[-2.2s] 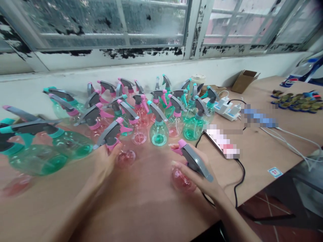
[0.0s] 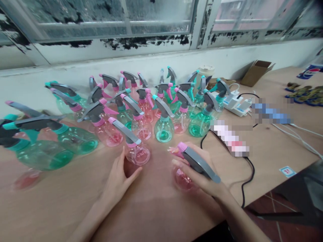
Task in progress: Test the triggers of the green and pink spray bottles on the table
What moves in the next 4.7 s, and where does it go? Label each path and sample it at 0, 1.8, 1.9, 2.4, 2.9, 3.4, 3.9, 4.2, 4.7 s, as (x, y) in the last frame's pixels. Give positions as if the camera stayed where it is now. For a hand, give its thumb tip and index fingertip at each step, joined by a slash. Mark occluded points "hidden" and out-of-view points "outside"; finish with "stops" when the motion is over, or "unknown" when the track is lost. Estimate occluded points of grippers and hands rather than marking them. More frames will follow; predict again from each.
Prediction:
pink spray bottle: (187, 171) (89, 165) (89, 165) (89, 165) (89, 165) (86, 158) (90, 155) stops
pink spray bottle: (136, 149) (138, 149) (142, 152) (180, 166) (196, 175) (200, 173) (202, 170) (202, 168) (198, 159)
left hand: (139, 166)/(129, 148) (101, 198)/(73, 188) (117, 203)/(105, 188) (182, 183)/(171, 156) (161, 181)/(157, 167) (116, 170)/(114, 169) (163, 172)/(163, 175) (178, 166)/(179, 169) (176, 165)/(179, 161)
right hand: (176, 163)/(174, 155) (126, 164)/(137, 140) (132, 167)/(142, 142) (175, 182)/(182, 157) (182, 165)/(183, 148) (191, 161)/(187, 149) (190, 157)/(188, 144) (191, 154)/(189, 144) (188, 149)/(185, 133)

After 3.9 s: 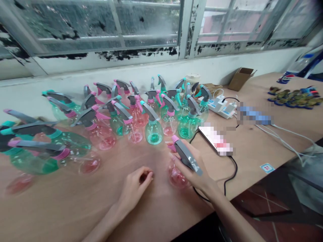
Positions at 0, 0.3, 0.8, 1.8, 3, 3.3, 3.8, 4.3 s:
pink spray bottle: (180, 168) (180, 166) (178, 159) (178, 158) (183, 163) (183, 164) hidden hidden
left hand: (151, 173)/(152, 177) (166, 167)/(167, 170) (164, 166)/(167, 162) (149, 157)/(150, 155) (157, 163)/(155, 153) stops
right hand: (171, 156)/(169, 145) (172, 154)/(170, 145) (170, 150)/(168, 135) (169, 148)/(170, 140) (178, 154)/(176, 143) (178, 154)/(177, 147) unknown

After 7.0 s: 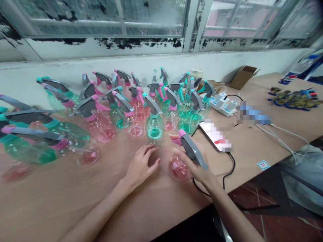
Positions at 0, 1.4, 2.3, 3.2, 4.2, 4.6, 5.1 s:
pink spray bottle: (77, 150) (77, 150) (69, 153) (59, 155) stops
pink spray bottle: (182, 161) hidden (97, 148) stops
green spray bottle: hidden hidden hidden hidden (46, 100) (19, 67) outside
green spray bottle: hidden hidden hidden hidden (50, 102) (5, 72) outside
right hand: (174, 152)/(174, 139) (155, 130)/(159, 117) (143, 127)/(153, 115) (133, 129)/(144, 117) unknown

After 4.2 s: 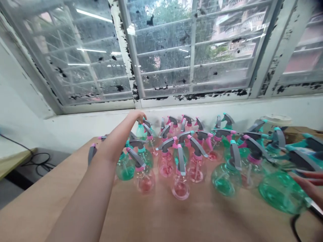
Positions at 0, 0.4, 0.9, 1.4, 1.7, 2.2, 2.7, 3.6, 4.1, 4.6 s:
green spray bottle: (141, 128) (144, 112) (150, 78) hidden outside outside outside (227, 235) (251, 230) (277, 227)
green spray bottle: (143, 130) (139, 115) (131, 82) (177, 168) outside outside outside (162, 232) (162, 223) (162, 223)

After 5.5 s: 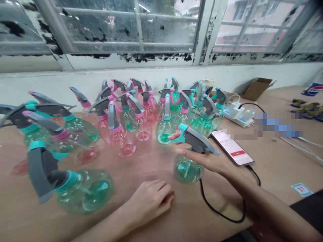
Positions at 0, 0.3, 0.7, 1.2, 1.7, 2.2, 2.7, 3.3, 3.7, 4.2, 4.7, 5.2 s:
green spray bottle: (190, 160) (192, 161) (191, 160) (193, 162) (191, 160) (192, 162) (192, 160) (194, 165) (192, 163) (193, 165) (177, 156) (149, 142)
left hand: (168, 195)/(167, 200) (168, 194)/(169, 199) (167, 193)/(168, 198) (168, 193)/(168, 198) (168, 193)/(169, 197) (168, 191)/(169, 197) (162, 179)/(165, 168) (163, 180)/(166, 168) (163, 180)/(167, 168) (163, 180)/(167, 168) (167, 191)/(167, 194) (177, 217)/(175, 217)
right hand: (178, 150)/(173, 141) (179, 148)/(182, 150) (178, 148)/(173, 140) (180, 147)/(183, 150) (180, 146)/(171, 132) (180, 146)/(180, 148) (179, 147)/(173, 136) (182, 152)/(180, 153) (181, 155)/(173, 142) (180, 151)/(182, 154) (161, 143)/(163, 140) (132, 133)/(142, 113)

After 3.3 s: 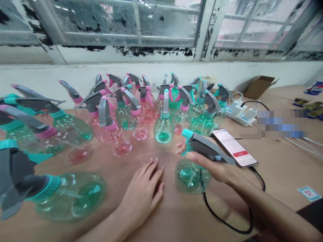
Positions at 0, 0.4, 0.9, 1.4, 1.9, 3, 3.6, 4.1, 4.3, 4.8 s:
green spray bottle: (194, 167) (193, 165) (194, 167) (175, 157) (146, 142) stops
green spray bottle: (62, 192) (62, 192) (62, 192) (62, 192) (62, 192) (71, 207) (192, 178) (187, 164) (185, 157) (188, 157)
left hand: (160, 182)/(164, 169) (160, 183)/(165, 169) (160, 183)/(165, 169) (165, 195)/(165, 198) (176, 225)/(173, 225) (173, 213)/(170, 208) (164, 218)/(168, 221) (149, 180)/(153, 181) (151, 182)/(156, 183) (151, 181)/(156, 182)
right hand: (182, 154)/(180, 155) (181, 157)/(172, 143) (179, 153)/(181, 156) (159, 143)/(160, 140) (125, 132)/(138, 110) (29, 232)/(47, 177) (191, 195)/(183, 141) (181, 150)/(171, 132) (178, 143)/(167, 126) (179, 139)/(175, 139)

